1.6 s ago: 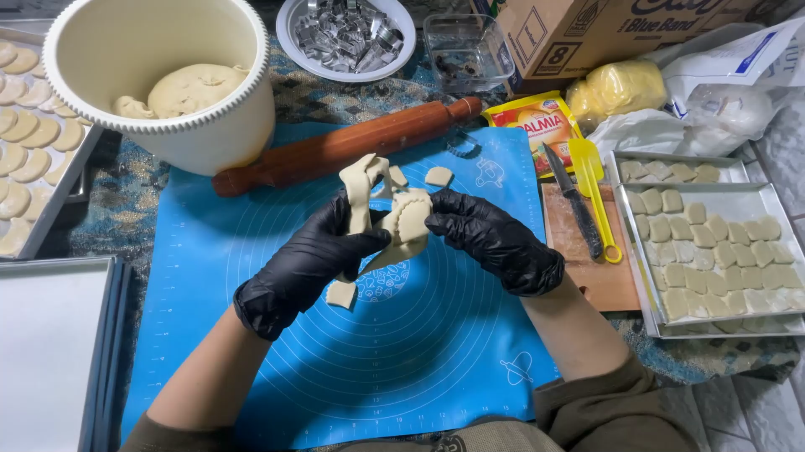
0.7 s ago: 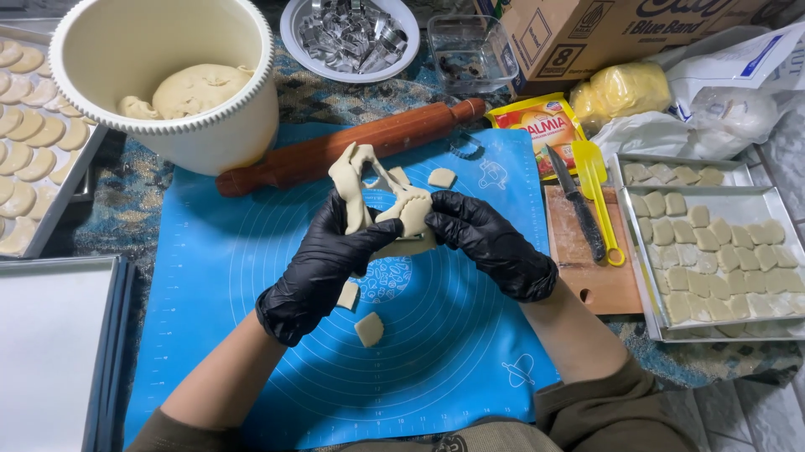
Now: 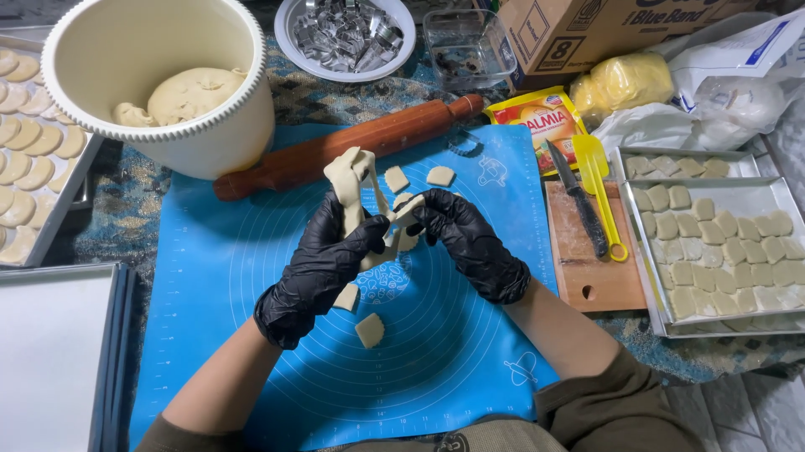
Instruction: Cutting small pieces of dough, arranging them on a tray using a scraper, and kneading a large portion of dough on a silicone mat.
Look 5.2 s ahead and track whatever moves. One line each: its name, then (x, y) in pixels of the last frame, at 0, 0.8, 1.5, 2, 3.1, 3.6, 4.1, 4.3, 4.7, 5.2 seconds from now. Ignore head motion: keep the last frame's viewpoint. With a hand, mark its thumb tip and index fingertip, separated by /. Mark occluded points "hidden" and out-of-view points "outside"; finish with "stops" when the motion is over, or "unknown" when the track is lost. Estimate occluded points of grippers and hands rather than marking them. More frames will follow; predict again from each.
lacy dough scrap sheet: (360, 203) (347, 199) (325, 219) (411, 185) (267, 79) (157, 53) (195, 81) stops
yellow plastic spatula: (596, 178) (596, 178) (596, 178) (596, 178) (596, 178) (596, 178) (596, 178) (596, 178) (596, 178) (589, 152)
small fan-shaped dough piece: hidden (407, 226) (405, 285) stops
left hand: (388, 217)/(380, 198) (378, 219)/(368, 214) (303, 192)/(321, 201) (378, 190)/(370, 192) outside (118, 1)/outside (259, 137)/(255, 122) (352, 274)/(345, 227) (374, 326)/(373, 289) (353, 316)/(369, 284)
right hand: (421, 212)/(411, 206) (412, 215)/(404, 210) (408, 237)/(405, 224) (515, 152)/(507, 140) (489, 195)/(456, 210) (482, 184)/(449, 210) (433, 201)/(429, 180) (456, 200)/(455, 175) (459, 194)/(461, 186) (577, 165)/(582, 163)

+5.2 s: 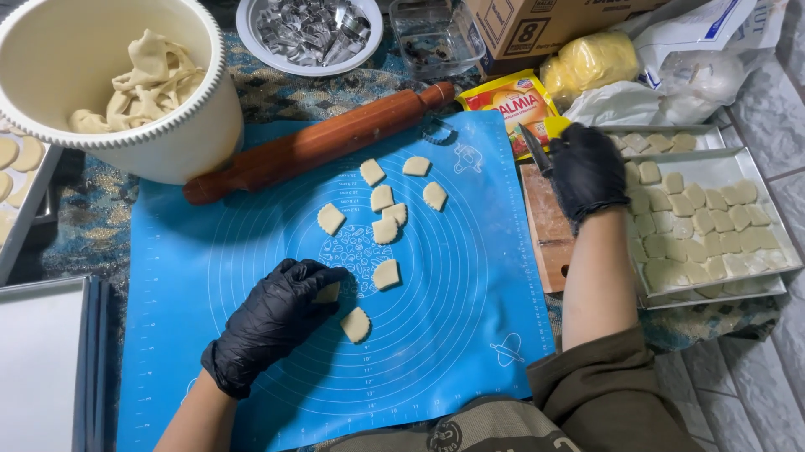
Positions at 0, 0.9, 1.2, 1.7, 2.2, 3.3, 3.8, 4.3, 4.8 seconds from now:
yellow plastic spatula: (558, 129) (565, 131) (561, 109) (498, 120) (498, 160) (661, 171) (771, 272) (800, 260) (776, 240)
metal tray with rows of fan-shaped dough pieces: (699, 222) (699, 222) (699, 222) (699, 222) (699, 222) (699, 222) (686, 221) (696, 213) (652, 170)
left hand: (334, 306)/(349, 273) (307, 280)/(324, 249) (301, 279)/(323, 248) (306, 260)/(304, 229) (234, 243)/(240, 287) (268, 259)/(266, 273) (293, 262)/(261, 288) (265, 255)/(259, 263) (275, 260)/(297, 263)
right hand: (549, 144)/(553, 142) (568, 151)/(580, 117) (574, 129)/(582, 101) (502, 135)/(510, 121) (478, 191)/(504, 155) (639, 194)/(630, 183) (732, 271)/(730, 291) (754, 263)/(750, 280) (689, 248)/(706, 258)

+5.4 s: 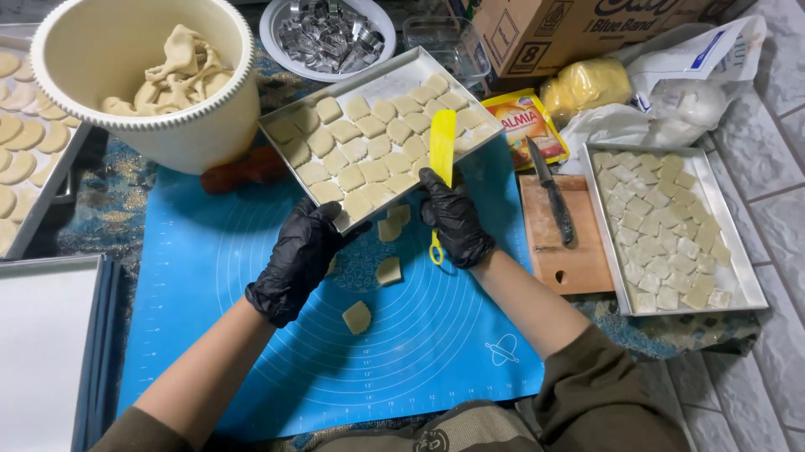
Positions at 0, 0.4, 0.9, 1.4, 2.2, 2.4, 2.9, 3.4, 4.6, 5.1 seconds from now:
yellow plastic spatula: (441, 161) (505, 167) (485, 197) (488, 219) (504, 203) (496, 176) (499, 195) (465, 230) (417, 88) (424, 80)
metal tray with rows of fan-shaped dough pieces: (381, 138) (376, 124) (372, 115) (372, 116) (372, 117) (367, 105) (361, 109) (361, 121) (357, 129) (356, 131)
small fan-shaped dough piece: (443, 190) (443, 190) (443, 190) (443, 190) (443, 190) (443, 190) (443, 190) (432, 224) (380, 79) (381, 85)
left hand: (341, 194)/(339, 186) (328, 197)/(312, 169) (296, 165)/(293, 165) (298, 168)/(296, 173) (293, 164)/(293, 169) (298, 159)/(296, 166) (296, 163)/(293, 167) (294, 186)/(295, 181) (305, 198)/(300, 194) (306, 198)/(301, 193)
right hand: (422, 168)/(432, 179) (515, 177)/(507, 181) (489, 211)/(498, 188) (493, 240)/(500, 210) (503, 228)/(514, 203) (496, 183)/(509, 180) (505, 217)/(508, 193) (485, 239)/(473, 213) (427, 119)/(430, 80) (435, 116)/(430, 77)

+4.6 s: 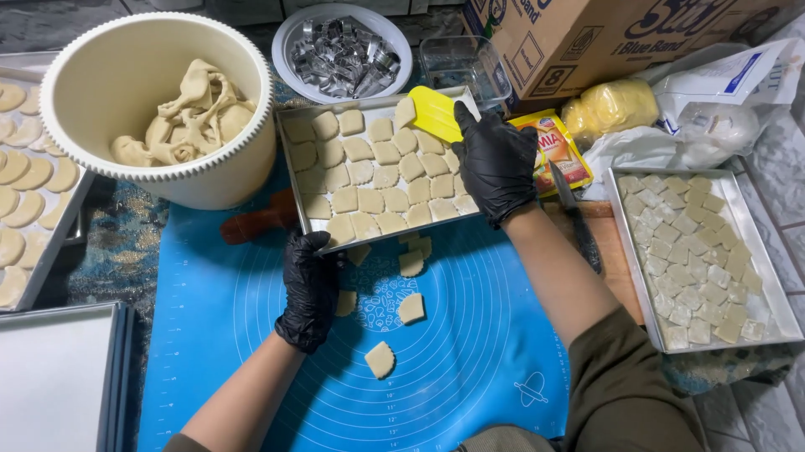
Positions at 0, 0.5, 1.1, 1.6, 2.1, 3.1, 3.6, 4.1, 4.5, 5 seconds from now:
yellow plastic spatula: (441, 118) (449, 110) (432, 107) (419, 120) (437, 105) (437, 104) (511, 248) (467, 217) (496, 176) (448, 106)
metal tray with rows of fan-shaped dough pieces: (384, 168) (383, 170) (381, 168) (381, 168) (381, 168) (383, 168) (388, 147) (387, 146) (387, 148) (391, 153)
small fan-shaped dough piece: (405, 112) (404, 115) (393, 117) (371, 129) (363, 122) stops
small fan-shaped dough piece: (442, 200) (442, 200) (442, 200) (442, 200) (442, 200) (442, 200) (442, 200) (436, 206) (465, 158) (402, 107)
left hand: (325, 234)/(320, 230) (326, 234)/(320, 227) (326, 231)/(318, 221) (327, 234)/(319, 219) (328, 232)/(320, 221) (329, 231)/(321, 218) (308, 194)/(302, 198) (310, 195)/(302, 198) (318, 208)/(312, 206) (320, 217)/(317, 215)
right hand: (451, 149)/(455, 109) (460, 146)/(456, 106) (459, 139)/(445, 101) (458, 142)/(435, 105) (469, 128)/(438, 93) (454, 120)/(479, 94) (537, 256)/(529, 237) (480, 235)/(479, 221) (510, 211)/(503, 180) (472, 126)/(468, 99)

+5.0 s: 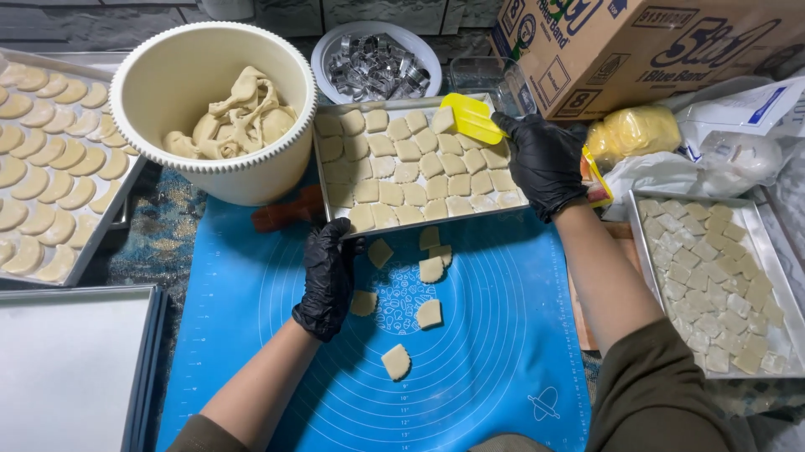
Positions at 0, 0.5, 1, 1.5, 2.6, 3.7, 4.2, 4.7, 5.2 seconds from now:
yellow plastic spatula: (479, 122) (486, 116) (475, 123) (474, 105) (509, 106) (502, 119) (518, 159) (494, 258) (496, 297)
small fan-shaped dough piece: (443, 119) (429, 143) stops
right hand: (502, 142)/(499, 116) (495, 162)/(522, 108) (487, 167)/(510, 128) (482, 157)/(497, 121) (532, 114)/(541, 101) (533, 123)/(540, 114) (545, 185)/(543, 158) (526, 278)/(515, 257) (529, 310)/(517, 295)

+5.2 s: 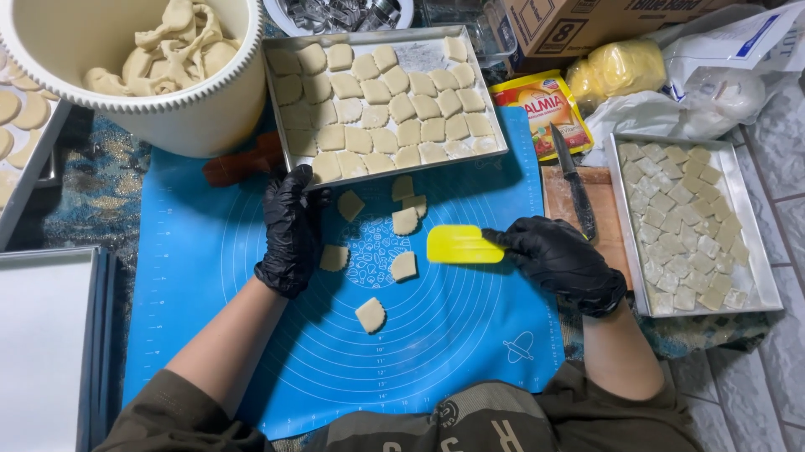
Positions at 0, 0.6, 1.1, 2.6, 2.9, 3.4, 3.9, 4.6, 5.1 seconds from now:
yellow plastic spatula: (473, 246) (481, 239) (503, 219) (444, 272) (425, 249) (469, 262) (451, 252) (446, 45) (472, 54)
small fan-shaped dough piece: (404, 265) (440, 254) (390, 296) (390, 296) (390, 296) (390, 296) (413, 264) (410, 45) (416, 52)
right hand: (506, 258)/(494, 244) (518, 249)/(499, 235) (539, 234)/(524, 221) (493, 278)/(460, 255) (468, 253)/(440, 239) (503, 264)/(481, 249) (482, 255)/(466, 241) (478, 72)/(470, 37) (502, 85)/(496, 45)

